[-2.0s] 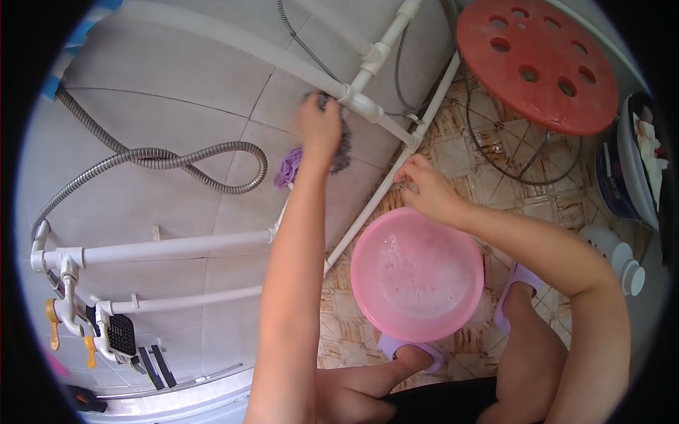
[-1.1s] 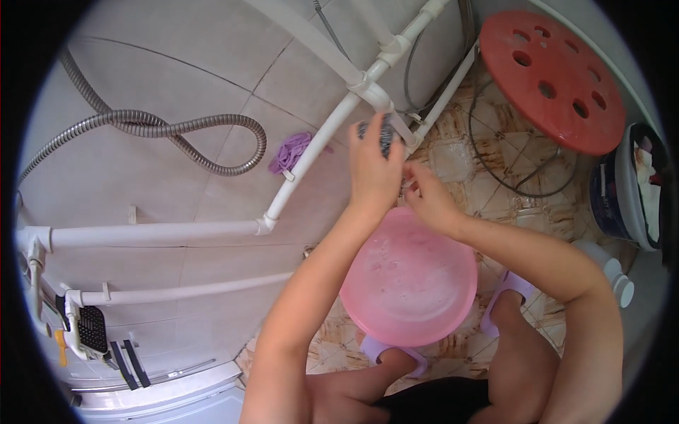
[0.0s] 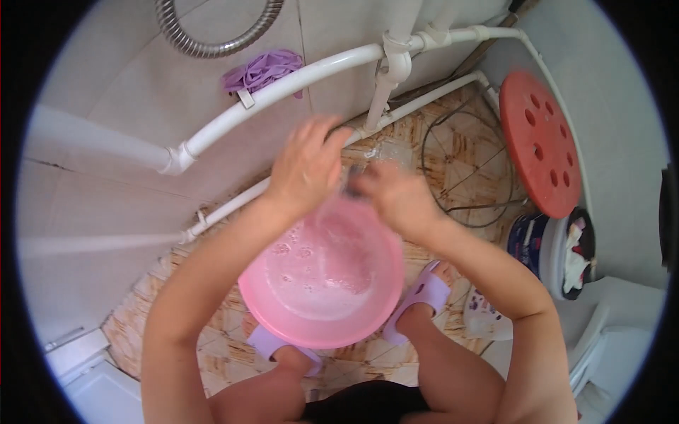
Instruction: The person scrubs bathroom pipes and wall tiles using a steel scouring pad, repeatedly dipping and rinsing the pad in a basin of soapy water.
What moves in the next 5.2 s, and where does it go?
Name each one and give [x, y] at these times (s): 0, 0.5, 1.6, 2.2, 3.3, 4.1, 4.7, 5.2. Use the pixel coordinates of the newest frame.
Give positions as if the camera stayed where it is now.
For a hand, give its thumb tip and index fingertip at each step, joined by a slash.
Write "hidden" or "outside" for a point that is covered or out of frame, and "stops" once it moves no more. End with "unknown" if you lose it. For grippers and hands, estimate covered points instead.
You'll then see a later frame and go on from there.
steel scouring pad: [354, 182] [409, 101] [414, 104] [355, 127] [381, 101] [372, 133] [370, 105] [400, 111]
left hand: [334, 156]/[345, 131] [332, 85]/[343, 53] [329, 81]/[341, 53] [361, 95]/[351, 89] [378, 71]/[365, 64] [368, 137]/[367, 130] [327, 264]/[345, 244] [303, 282]/[333, 248]
right hand: [372, 194]/[360, 183] [421, 109]/[409, 92] [415, 96]/[417, 94] [396, 115]/[402, 101] [409, 74]/[409, 61] [386, 140]/[382, 113] [386, 124]/[375, 109] [399, 106]/[413, 97]

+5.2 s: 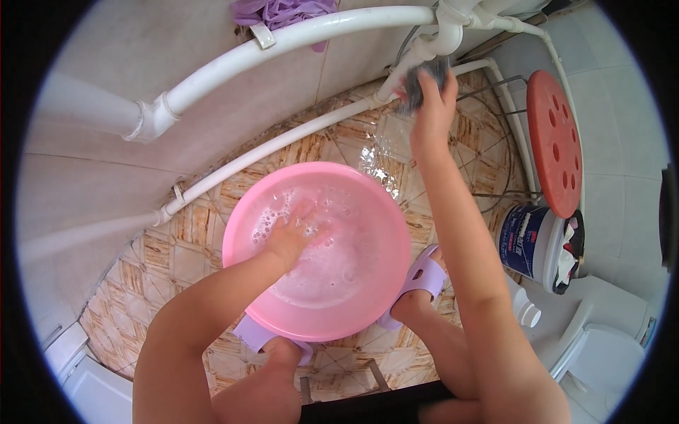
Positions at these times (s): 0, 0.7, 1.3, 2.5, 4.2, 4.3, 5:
steel scouring pad: [421, 84] [411, 69] [449, 65] [437, 70] [435, 87] [443, 93] [497, 39]
left hand: [292, 264]/[326, 226] [286, 251]/[302, 233] [282, 246]/[298, 227] [290, 247]/[293, 241] [291, 247]/[297, 236] [292, 245]/[298, 234] [293, 248]/[296, 241]
right hand: [423, 78]/[435, 72] [391, 69]/[421, 66] [439, 67]/[454, 61] [431, 66]/[443, 70] [437, 73]/[443, 69] [437, 78]/[443, 74] [490, 35]/[493, 34]

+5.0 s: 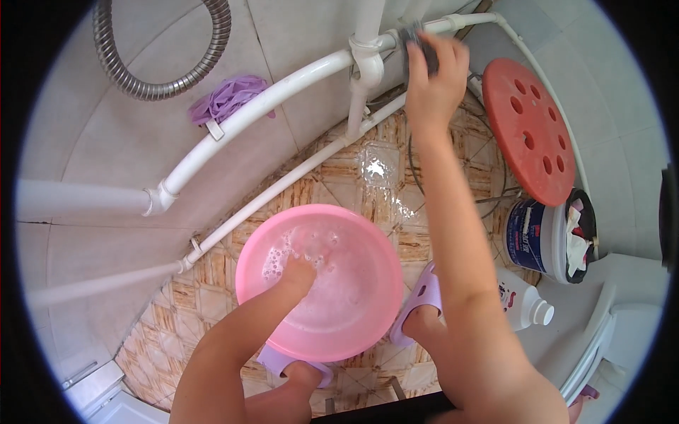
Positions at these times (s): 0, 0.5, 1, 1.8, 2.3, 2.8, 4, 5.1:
steel scouring pad: [418, 50] [392, 70] [381, 36] [412, 74] [383, 94] [400, 70] [430, 105] [415, 81]
right hand: [409, 49]/[414, 46] [384, 49]/[373, 41] [387, 51]/[379, 41] [410, 81]/[407, 68] [402, 91]/[390, 79] [410, 73]/[406, 60] [433, 89]/[434, 85] [426, 51]/[434, 43]

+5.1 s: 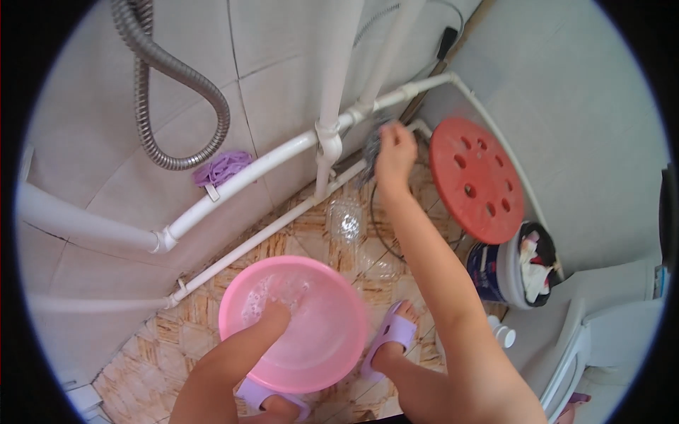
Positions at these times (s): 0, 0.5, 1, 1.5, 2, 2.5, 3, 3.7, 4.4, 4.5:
steel scouring pad: [375, 148] [386, 86] [374, 95] [341, 33] [353, 33] outside outside [348, 70] [255, 46] outside
right hand: [384, 122]/[391, 112] [384, 64]/[399, 65] [381, 70]/[411, 57] [331, 36]/[353, 0] [355, 9]/[374, 10] outside outside [349, 49]/[373, 38] [277, 20]/[269, 8] outside

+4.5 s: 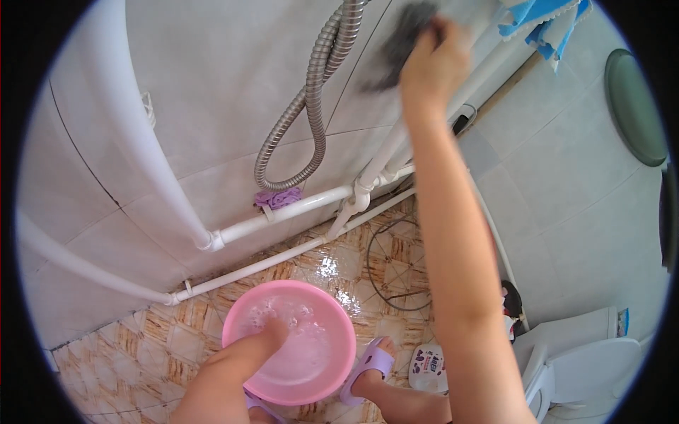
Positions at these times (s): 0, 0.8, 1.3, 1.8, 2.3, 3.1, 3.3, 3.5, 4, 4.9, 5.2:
steel scouring pad: [405, 40] [316, 118] [379, 8] [336, 62] hidden [248, 125] [273, 130] [292, 73] [335, 175] [443, 48] [373, 150]
left hand: [279, 335]/[279, 331] [278, 366]/[289, 334] [317, 381]/[322, 339] [331, 365]/[337, 323] [333, 363]/[331, 332] [319, 362]/[322, 331] [315, 361]/[320, 328] [308, 363]/[316, 327] [313, 373]/[316, 336] [323, 372]/[329, 336] [323, 379]/[330, 345]
right hand: [423, 33]/[423, 24] [327, 119]/[320, 108] [390, 21]/[393, 8] [354, 81]/[345, 63] unknown

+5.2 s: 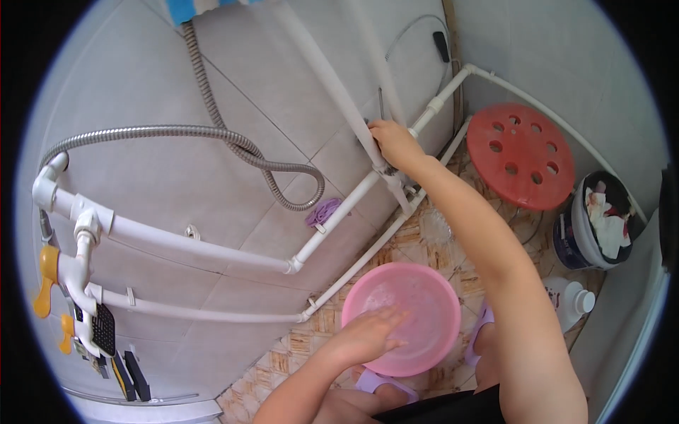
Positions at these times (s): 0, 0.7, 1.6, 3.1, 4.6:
steel scouring pad: [371, 129] [415, 129] [390, 142] [431, 234] [387, 232]
pink plastic basin: [401, 319] [401, 319] [401, 319] [427, 271] [427, 319]
right hand: [374, 136]/[367, 132] [410, 133]/[409, 119] [393, 154]/[387, 147] [437, 246]/[432, 244] [392, 233]/[393, 230]

